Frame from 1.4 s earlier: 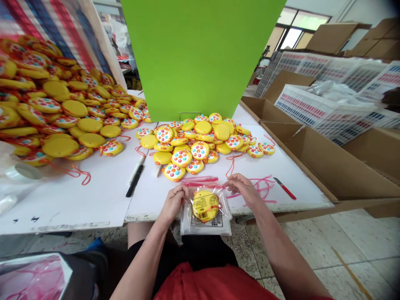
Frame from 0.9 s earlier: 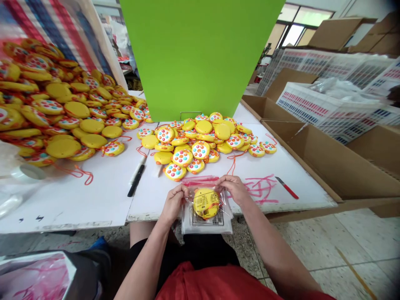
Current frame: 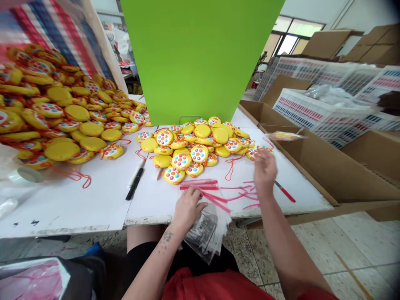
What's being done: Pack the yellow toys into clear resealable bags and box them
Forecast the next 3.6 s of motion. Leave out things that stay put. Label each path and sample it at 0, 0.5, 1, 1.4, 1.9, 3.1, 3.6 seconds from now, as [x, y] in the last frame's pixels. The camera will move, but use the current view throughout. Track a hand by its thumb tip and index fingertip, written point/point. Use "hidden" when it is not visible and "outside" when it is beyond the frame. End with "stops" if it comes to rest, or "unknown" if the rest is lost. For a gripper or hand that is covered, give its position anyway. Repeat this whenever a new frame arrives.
round yellow toy with red cord: [211, 159] [211, 164] [216, 168] [223, 164] [232, 158] [200, 200] [201, 199]
clear resealable bag: [206, 225] [202, 217] [202, 213] [201, 213] [201, 213] [205, 216] [202, 218]
left hand: [204, 200]/[202, 199] [199, 196]/[197, 195] [195, 194]/[198, 196] [200, 195]/[199, 198] stops
right hand: [257, 160]/[262, 149] [208, 172]/[210, 157] [215, 175]/[219, 167] [223, 168]/[229, 152] [231, 164]/[241, 152] [201, 185]/[195, 183] [211, 185]/[204, 178]

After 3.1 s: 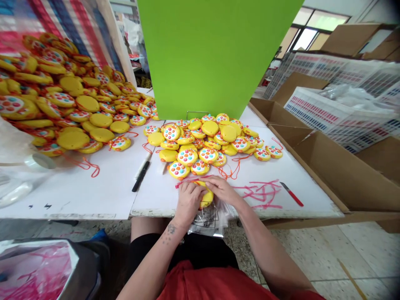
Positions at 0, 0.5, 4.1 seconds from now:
round yellow toy with red cord: [205, 196] [206, 196] [292, 141]
clear resealable bag: [209, 212] [206, 214] [291, 140]
left hand: [205, 190]/[204, 190] [205, 189]/[204, 191] [198, 187]/[197, 198]
right hand: [206, 182]/[200, 179] [216, 182]/[210, 175] [268, 169]/[267, 158]

